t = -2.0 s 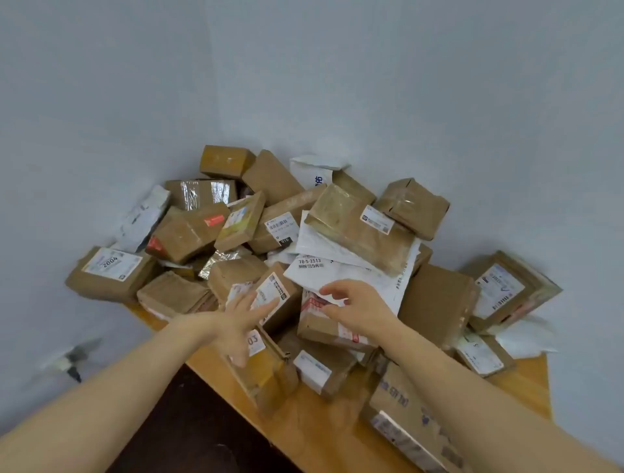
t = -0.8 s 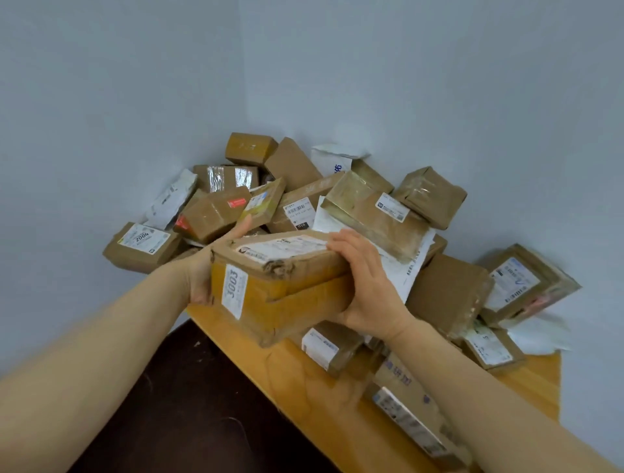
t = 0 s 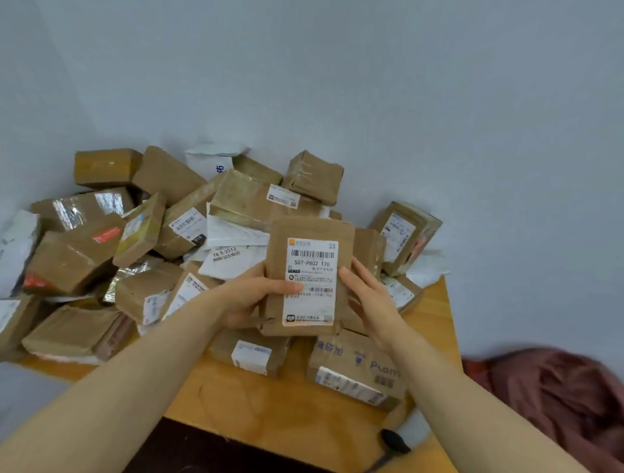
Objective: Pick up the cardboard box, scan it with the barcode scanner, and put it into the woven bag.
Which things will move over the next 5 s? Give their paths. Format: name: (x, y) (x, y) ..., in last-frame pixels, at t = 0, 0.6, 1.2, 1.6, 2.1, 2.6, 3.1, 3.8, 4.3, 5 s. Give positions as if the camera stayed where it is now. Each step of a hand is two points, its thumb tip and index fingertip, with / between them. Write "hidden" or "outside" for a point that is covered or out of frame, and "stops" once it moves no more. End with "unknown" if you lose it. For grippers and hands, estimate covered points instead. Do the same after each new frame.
cardboard box with yellow tape: (306, 277) (371, 296) (346, 266) (325, 231) (312, 226) (316, 228) (316, 234) (315, 239) (442, 293) outside
gray barcode scanner: (409, 434) (423, 407) (433, 360) (406, 285) (394, 276) (398, 276) (393, 279) (388, 284) (580, 392) outside
left hand: (302, 292)/(300, 270) (372, 312)/(340, 274) (334, 289)/(330, 263) (317, 255)/(313, 228) (303, 249)/(290, 218) (306, 251)/(295, 217) (303, 256)/(293, 219) (301, 260)/(293, 224) (434, 307)/(439, 294) outside
right hand: (335, 269)/(342, 253) (416, 409)/(423, 416) (417, 358)/(421, 361) (373, 291)/(378, 285) (352, 273)/(358, 272) (358, 275)/(365, 275) (355, 279)/(363, 279) (353, 287)/(360, 286) (516, 361)/(521, 355) outside

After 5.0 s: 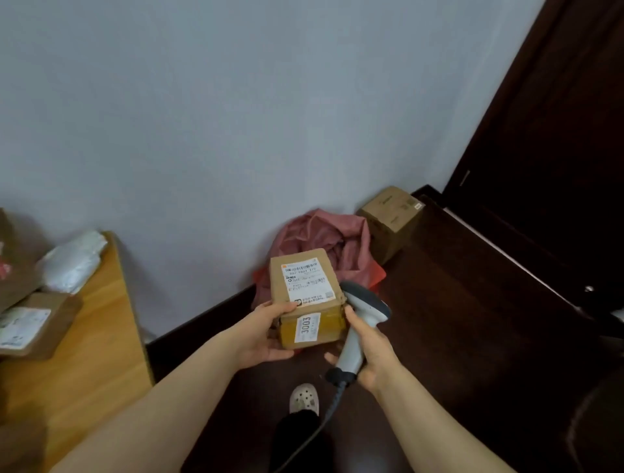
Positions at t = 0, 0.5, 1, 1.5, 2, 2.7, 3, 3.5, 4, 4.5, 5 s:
cardboard box with yellow tape: (307, 297) (317, 256) stops
gray barcode scanner: (358, 329) (361, 257) (352, 255) (336, 231) (241, 284) (46, 413) (48, 435) outside outside outside outside
left hand: (298, 307)/(293, 306) (315, 244)/(313, 254) (324, 250)/(323, 260) (307, 239)/(292, 232) (180, 327)/(160, 304) outside outside outside outside outside outside
right hand: (340, 307)/(341, 313) (352, 243)/(348, 256) (344, 248)/(342, 256) (323, 223)/(324, 233) (221, 304)/(222, 299) (9, 453)/(17, 442) (14, 472)/(19, 461) outside outside outside outside

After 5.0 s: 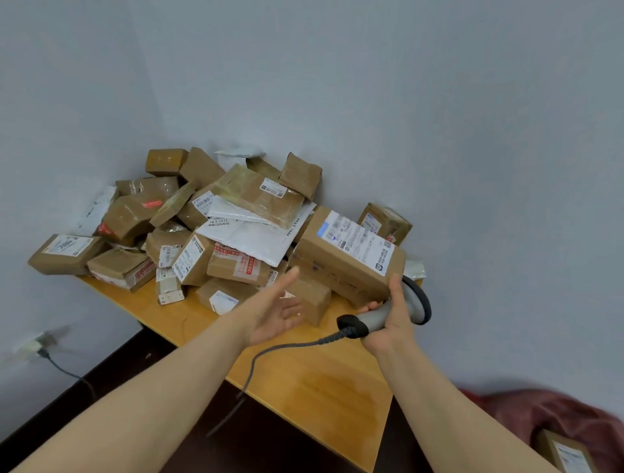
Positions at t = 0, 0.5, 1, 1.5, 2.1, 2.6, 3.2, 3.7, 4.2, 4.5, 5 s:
gray barcode scanner: (392, 312) (374, 307) (344, 295) (346, 289) (354, 296) (470, 367) outside outside outside outside outside
cardboard box printed Plant: (348, 257) (298, 247) (274, 270) (274, 271) (282, 274) (400, 319) outside (607, 454) (531, 432) (546, 455) (540, 457)
left hand: (301, 268)/(294, 283) (310, 262)/(292, 255) (278, 286)/(257, 265) (278, 289)/(259, 267) (284, 291)/(267, 271) (392, 327)/(386, 325) outside (611, 465)/(600, 465) (543, 445)/(519, 432) (544, 455)/(520, 441) (566, 428)/(560, 407)
right hand: (391, 271)/(378, 292) (351, 283)/(357, 297) (316, 292)/(327, 305) (314, 289)/(327, 302) (323, 294)/(336, 305) (440, 350)/(449, 349) outside outside outside outside (620, 441)/(619, 449)

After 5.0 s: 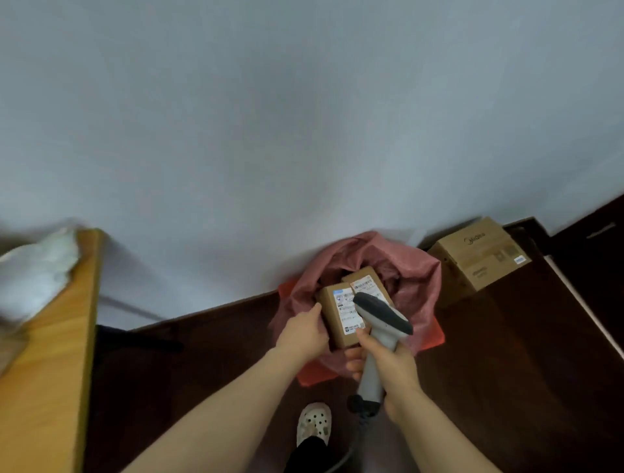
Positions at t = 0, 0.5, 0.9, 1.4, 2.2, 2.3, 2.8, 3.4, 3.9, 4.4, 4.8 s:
gray barcode scanner: (378, 344) outside outside outside outside outside outside outside outside outside hidden
left hand: (321, 330)/(317, 300) outside outside outside unknown
right hand: (353, 333)/(355, 339) outside outside outside unknown

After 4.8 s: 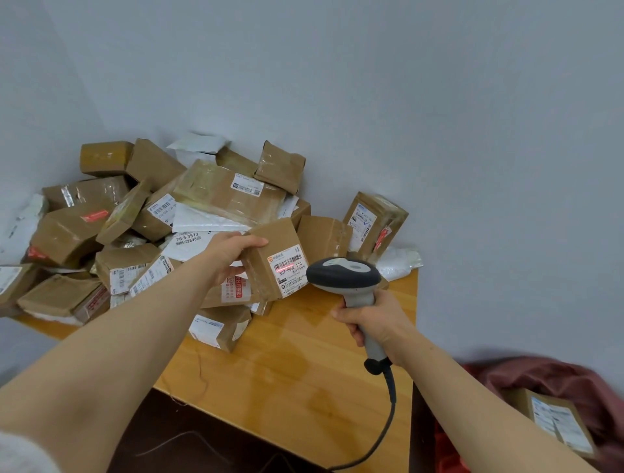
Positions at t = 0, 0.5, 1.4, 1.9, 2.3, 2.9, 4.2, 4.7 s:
gray barcode scanner: (356, 302) (358, 302) outside outside outside outside (375, 367) (295, 293)
small cardboard box with white label: (275, 259) (282, 262) (599, 426) outside outside outside hidden hidden
left hand: (267, 243)/(260, 241) (275, 246)/(268, 243) (597, 413)/(572, 414) outside/(616, 430) (622, 423)/outside (604, 423)/outside (266, 331)/(255, 305) (193, 187)/(172, 200)
right hand: (330, 313)/(339, 313) (332, 313)/(344, 317) outside outside outside outside (351, 349)/(350, 359) (275, 276)/(278, 291)

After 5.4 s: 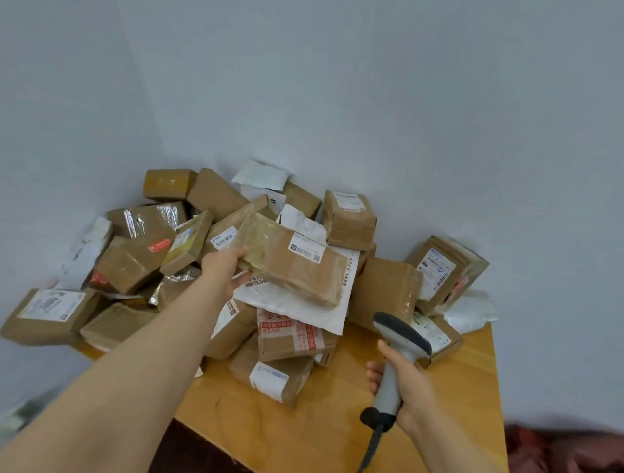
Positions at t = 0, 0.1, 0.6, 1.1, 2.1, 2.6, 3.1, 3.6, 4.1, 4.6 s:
gray barcode scanner: (395, 366) (396, 370) (425, 386) (456, 392) (410, 391) (425, 380) outside outside outside outside
flat taped cardboard box: (293, 258) (292, 273) (337, 346) (344, 387) (320, 305) (338, 301) (586, 463) outside outside outside
pink woven bag: (570, 454) (570, 454) (570, 454) (570, 454) (570, 454) (570, 454) (570, 454) (570, 454) outside outside
left hand: (247, 255)/(245, 254) (243, 269)/(244, 267) (243, 358)/(261, 310) (269, 337)/(272, 331) (276, 312)/(266, 285) (292, 304)/(286, 290) (489, 396)/(479, 394) outside outside (623, 454)/(620, 441)
right hand: (372, 345)/(372, 356) (372, 350)/(371, 360) (417, 353)/(393, 364) (415, 373)/(428, 368) (377, 391)/(387, 393) (391, 374)/(399, 375) outside outside outside outside

